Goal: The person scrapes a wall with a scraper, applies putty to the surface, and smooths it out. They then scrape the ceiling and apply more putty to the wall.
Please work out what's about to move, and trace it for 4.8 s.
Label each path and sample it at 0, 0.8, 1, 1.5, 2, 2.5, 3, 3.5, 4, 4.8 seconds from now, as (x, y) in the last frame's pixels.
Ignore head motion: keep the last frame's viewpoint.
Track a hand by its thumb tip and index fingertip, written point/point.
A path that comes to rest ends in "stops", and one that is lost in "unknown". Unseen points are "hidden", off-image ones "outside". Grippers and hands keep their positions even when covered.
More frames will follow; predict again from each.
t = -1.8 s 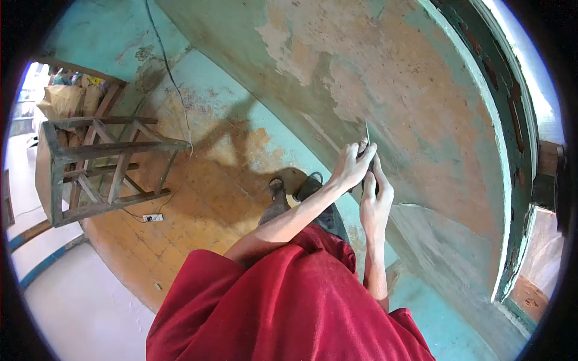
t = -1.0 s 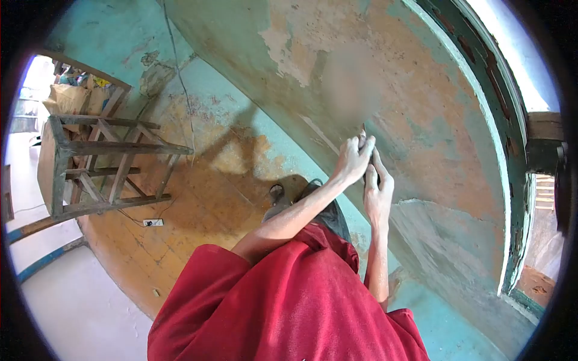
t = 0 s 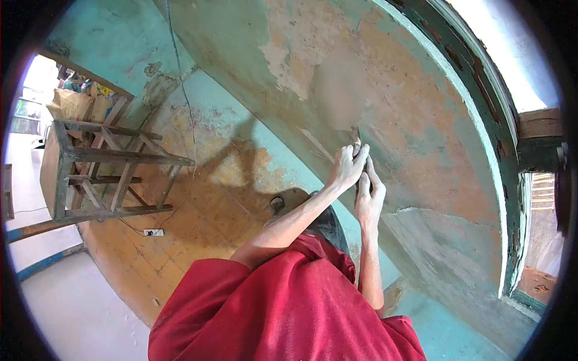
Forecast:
metal scraper with wooden handle: (362, 160) (354, 157) (356, 159) (356, 151) (349, 148) (351, 153) (362, 157) (354, 156) (350, 152) (339, 143)
folded brown sandpaper: (356, 149) (347, 145) (349, 146) (348, 147) (340, 146) (343, 149) (355, 153) (346, 148) (341, 145) (331, 144)
left hand: (366, 147)/(356, 159) (361, 144)/(351, 156) (361, 145)/(349, 157) (354, 140)/(350, 150) (349, 140)/(347, 149) (355, 144)/(352, 156) (365, 148)/(358, 162) (357, 142)/(354, 157) (352, 138)/(350, 152) (341, 138)/(341, 147)
right hand: (364, 175)/(366, 156) (359, 171)/(362, 155) (359, 170)/(363, 152) (353, 161)/(357, 145) (348, 163)/(352, 147) (351, 166)/(356, 148) (364, 173)/(368, 157) (360, 167)/(363, 151) (354, 160)/(357, 146) (341, 154)/(343, 140)

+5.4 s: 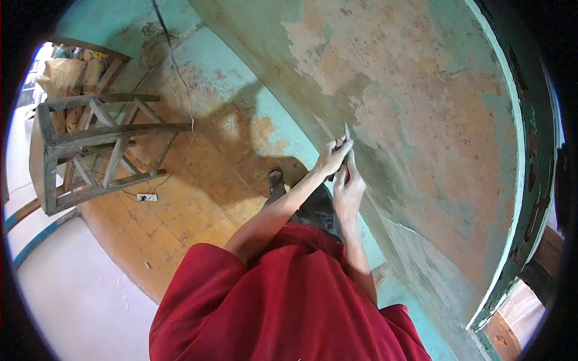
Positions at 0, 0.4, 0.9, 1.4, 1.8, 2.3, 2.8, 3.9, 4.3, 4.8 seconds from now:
metal scraper with wooden handle: (347, 153) (362, 156) (334, 132) (345, 184) (303, 175) (305, 173) (312, 192) (333, 190) stops
folded brown sandpaper: (339, 144) (354, 153) (326, 123) (283, 198) (300, 205) (304, 192) (307, 200) (296, 121) (303, 112) (308, 116)
left hand: (354, 142)/(355, 151) (363, 146)/(359, 156) (339, 120)/(335, 132) (283, 168)/(293, 171) (295, 172)/(307, 175) (302, 186)/(307, 186) (307, 198)/(305, 199) (295, 117)/(300, 119) (303, 110)/(300, 108) (305, 108)/(303, 105)
right hand: (347, 173)/(352, 155) (357, 177)/(366, 156) (336, 150)/(341, 133) (339, 193)/(339, 190) (297, 192)/(300, 180) (306, 188)/(306, 175) (312, 203)/(313, 193) (328, 196)/(334, 192) (329, 198)/(333, 194) (327, 194)/(331, 188)

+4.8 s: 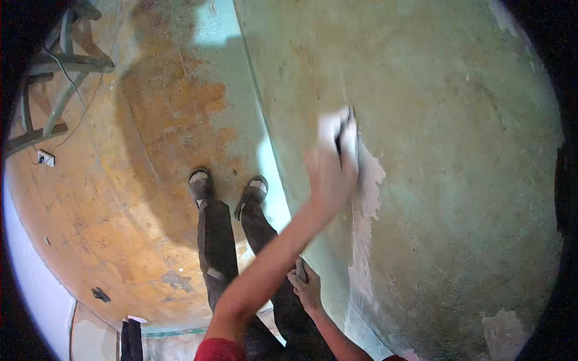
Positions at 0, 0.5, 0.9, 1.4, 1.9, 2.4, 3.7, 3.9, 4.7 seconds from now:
folded brown sandpaper: (344, 134) (327, 62) (336, 117) (329, 82) (328, 93) (338, 143) (340, 137) (330, 92) (342, 135)
left hand: (346, 107)/(344, 98) (342, 85)/(339, 81) (344, 114)/(346, 107) (343, 100)/(347, 94) (344, 101)/(346, 99) (346, 113)/(347, 113) (349, 119)/(350, 120) (346, 107)/(350, 105) (352, 132)/(353, 127)
right hand: (289, 274)/(296, 259) (287, 275)/(292, 264) (292, 276)/(294, 265) (296, 280)/(303, 264) (300, 281)/(305, 266) (300, 281)/(307, 266) (297, 288)/(304, 273) stops

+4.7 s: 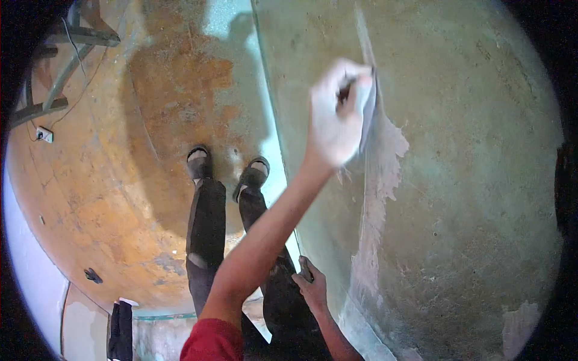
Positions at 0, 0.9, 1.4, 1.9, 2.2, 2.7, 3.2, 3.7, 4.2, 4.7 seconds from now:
metal scraper with wooden handle: (303, 259) (358, 191) (367, 174) (372, 130) (374, 132) (373, 107) (376, 111) (375, 145) (364, 79) (299, 151)
folded brown sandpaper: (359, 101) (267, 186) (353, 181) (354, 143) (357, 145) (354, 119) (356, 125) (355, 157) (345, 88) (255, 177)
left hand: (372, 98)/(372, 95) (276, 162)/(283, 151) (380, 182)/(368, 145) (375, 153)/(354, 151) (373, 149)/(355, 146) (374, 134)/(350, 133) (374, 137)/(351, 138) (375, 153)/(349, 151) (359, 112)/(340, 110) (244, 131)/(275, 130)
right hand: (294, 274)/(300, 260) (352, 212)/(362, 186) (344, 209)/(346, 186) (338, 185)/(343, 161) (339, 183)/(349, 159) (339, 172)/(350, 146) (339, 173)/(347, 150) (340, 180)/(348, 154) (327, 144)/(329, 125) (277, 184)/(286, 160)

